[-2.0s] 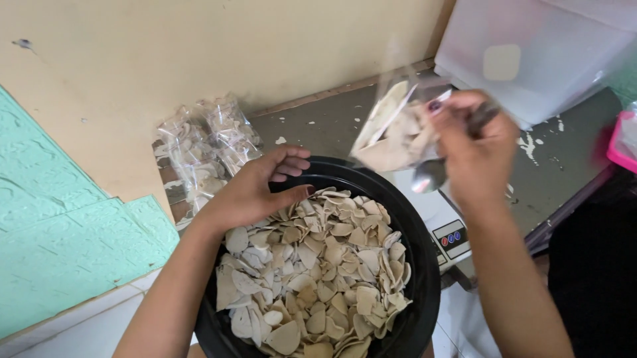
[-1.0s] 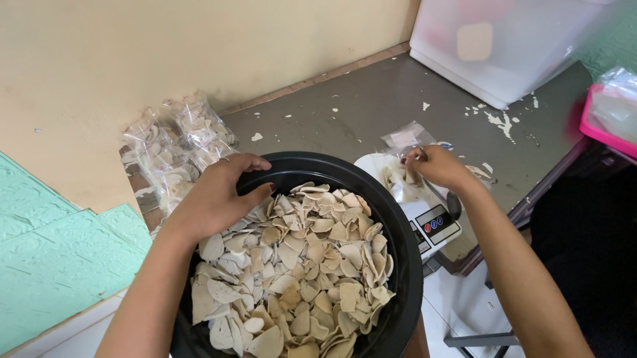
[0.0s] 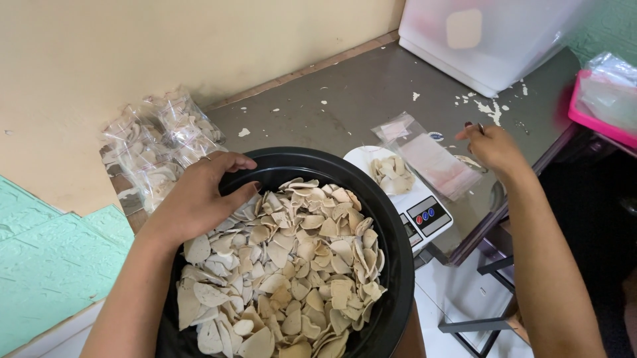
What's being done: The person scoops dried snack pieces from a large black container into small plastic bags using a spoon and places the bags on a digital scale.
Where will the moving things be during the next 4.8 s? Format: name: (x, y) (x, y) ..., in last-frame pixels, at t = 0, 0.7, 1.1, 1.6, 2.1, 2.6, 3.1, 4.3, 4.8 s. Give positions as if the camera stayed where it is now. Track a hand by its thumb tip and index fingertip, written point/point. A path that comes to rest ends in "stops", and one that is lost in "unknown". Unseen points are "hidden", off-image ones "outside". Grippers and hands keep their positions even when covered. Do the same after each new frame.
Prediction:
small clear bag filled with snack pieces: (392, 173) (392, 173) (391, 171) (388, 121) (281, 123) (194, 120) (188, 156) (170, 197) (172, 207)
metal spoon: (470, 185) (470, 192) (443, 191) (438, 160) (354, 154) (347, 199) (364, 206) stops
left hand: (253, 186)/(255, 166) (257, 192)/(254, 172) (263, 194)/(258, 176) (268, 189)/(267, 164) (276, 187)/(251, 113) (213, 140)/(195, 100) (198, 158)/(185, 156) (186, 211)/(159, 198) (180, 218)/(157, 211)
right hand: (470, 125)/(455, 140) (429, 144)/(427, 156) (399, 151)/(404, 163) (416, 119)/(410, 122) (328, 114)/(323, 120) (344, 150)/(323, 155) (360, 169)/(340, 172) stops

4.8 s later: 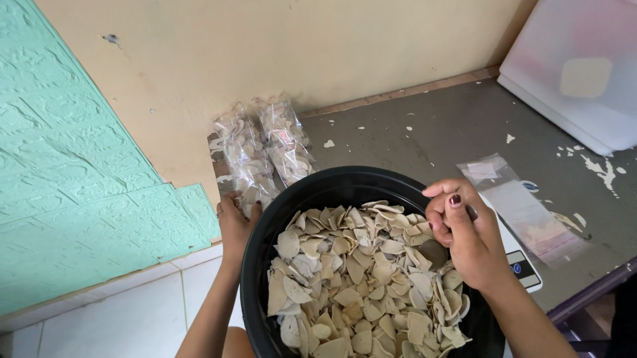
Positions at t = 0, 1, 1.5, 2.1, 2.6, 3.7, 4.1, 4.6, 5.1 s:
metal spoon: (448, 238) (595, 245) (567, 246) (541, 241) hidden hidden hidden hidden hidden
empty clear plastic bag: hidden hidden hidden (530, 220) (570, 193) (349, 189) (359, 182) (348, 178) (355, 184)
left hand: (255, 206)/(238, 195) (235, 193)/(215, 182) (306, 183)/(301, 153) (333, 218)/(335, 194) (332, 214)/(335, 193) (352, 190)/(362, 158) (354, 193)/(361, 162) (352, 193)/(341, 163) (352, 204)/(353, 167)
right hand: (452, 194)/(426, 195) outside (545, 237)/(540, 243) (536, 238)/(536, 234) (590, 207)/(589, 201) (376, 165)/(376, 156) (375, 170)/(378, 176) (378, 167)/(379, 174) (395, 188)/(370, 194)

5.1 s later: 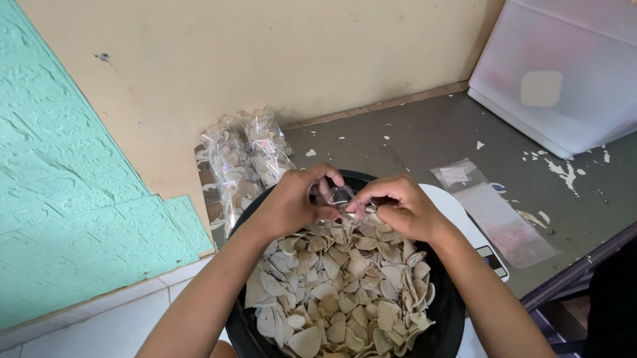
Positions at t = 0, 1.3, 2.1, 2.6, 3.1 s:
empty clear plastic bag: (340, 204) (345, 208) (358, 173) (349, 182) (346, 209)
left hand: (338, 223)/(338, 188) (329, 196)/(330, 184) (328, 196)/(323, 171) (307, 156)/(305, 158) (340, 214)/(348, 188)
right hand: (378, 208)/(354, 213) (344, 229)/(343, 183) (363, 186)/(377, 148) (354, 205)/(366, 162) (356, 226)/(333, 201)

